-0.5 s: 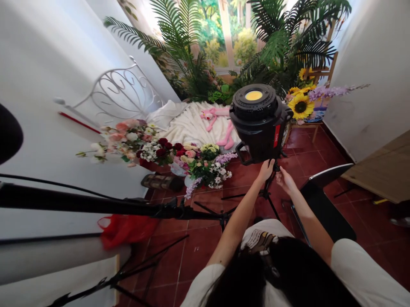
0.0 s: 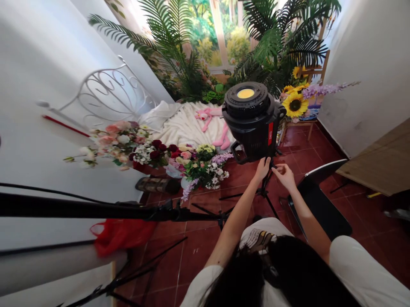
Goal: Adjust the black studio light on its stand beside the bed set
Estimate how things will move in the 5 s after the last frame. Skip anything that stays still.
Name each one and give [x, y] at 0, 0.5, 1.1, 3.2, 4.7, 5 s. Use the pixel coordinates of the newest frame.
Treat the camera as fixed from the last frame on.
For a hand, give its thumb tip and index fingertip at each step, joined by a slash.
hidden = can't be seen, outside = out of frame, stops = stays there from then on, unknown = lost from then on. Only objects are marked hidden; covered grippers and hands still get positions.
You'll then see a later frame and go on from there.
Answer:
black studio light with yellow LED: [252, 120] [252, 121] [251, 120] [252, 134] stops
left hand: [270, 156]/[271, 158] [270, 156]/[271, 156] [270, 156]/[271, 157] [169, 211]/[175, 201] unknown

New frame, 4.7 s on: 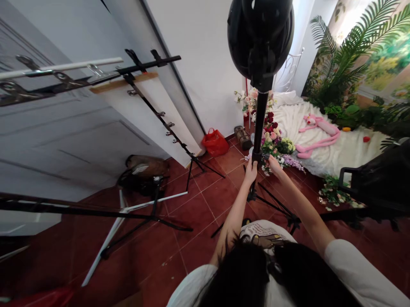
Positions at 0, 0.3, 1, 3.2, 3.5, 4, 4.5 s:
glossy black rounded studio light: [261, 38] [261, 36] [263, 31] [260, 1] [258, 3] [260, 7] [258, 8]
right hand: [262, 156]/[265, 160] [257, 154]/[260, 159] [245, 152]/[249, 152] [259, 152]/[259, 162] [263, 154]/[257, 163] unknown

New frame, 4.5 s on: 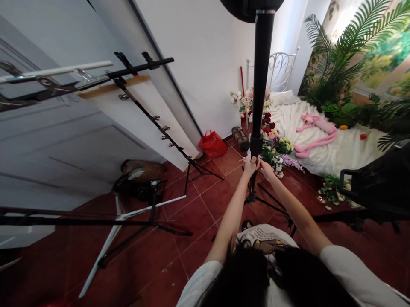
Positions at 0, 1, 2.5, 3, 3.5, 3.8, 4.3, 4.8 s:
black studio light with yellow LED: [385, 180] [385, 180] outside outside outside outside outside outside
left hand: [252, 158]/[257, 166] [255, 161]/[258, 165] [375, 211]/[369, 215] [372, 207]/[371, 214] [382, 211]/[370, 216] [378, 209]/[368, 215] [365, 197]/[373, 209] [374, 206]/[373, 217]
right hand: [257, 158]/[258, 164] [261, 166]/[262, 171] [361, 229]/[343, 228] [359, 221]/[352, 236] [349, 218]/[352, 234] [361, 229]/[370, 232] [378, 207]/[387, 206] [408, 205]/outside

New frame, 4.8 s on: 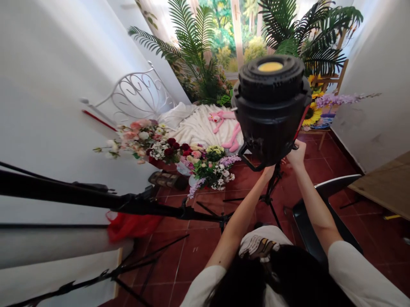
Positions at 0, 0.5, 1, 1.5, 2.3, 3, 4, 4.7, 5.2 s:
black studio light with yellow LED: [271, 111] [272, 95] [271, 94] [270, 94] [271, 95] [271, 95] [274, 93] [267, 94] [257, 144]
left hand: [277, 154]/[283, 159] [279, 157]/[281, 166] [278, 158]/[281, 166] [278, 158]/[281, 166] [279, 158]/[281, 166] [278, 158]/[282, 166] [279, 158]/[282, 166] [274, 171]/[273, 170] [194, 221]/[199, 227]
right hand: [282, 144]/[289, 148] [282, 147]/[288, 140] [277, 176]/[283, 182] [283, 173]/[284, 184] [277, 174]/[281, 185] [280, 180]/[287, 179] [274, 173]/[287, 179] [274, 174]/[286, 179] [274, 181]/[282, 189]

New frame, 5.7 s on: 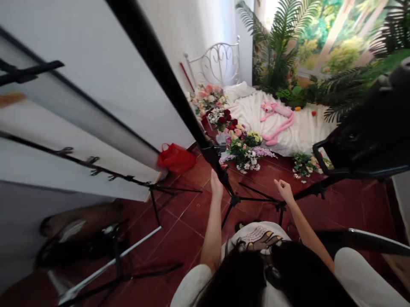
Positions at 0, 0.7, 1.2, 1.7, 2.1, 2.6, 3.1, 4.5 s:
glossy black rounded studio light: hidden outside outside outside outside outside outside [181, 16]
left hand: [211, 171]/[222, 166] [217, 169]/[225, 170] [218, 168]/[226, 170] [218, 169]/[226, 171] [217, 169]/[225, 171] [219, 166]/[225, 166] [222, 168]/[222, 162] [212, 169]/[222, 165]
right hand: [275, 179]/[282, 188] [223, 161]/[231, 171] [222, 164]/[229, 168] unknown

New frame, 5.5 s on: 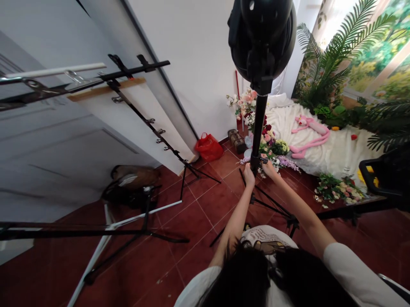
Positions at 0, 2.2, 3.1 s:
black studio light with yellow LED: [389, 173] [389, 173] outside
left hand: [246, 164]/[253, 167] [301, 186]/[301, 187] [365, 202]/[358, 213]
right hand: [258, 157]/[256, 157] [315, 201]/[313, 201] [352, 220]/[340, 221]

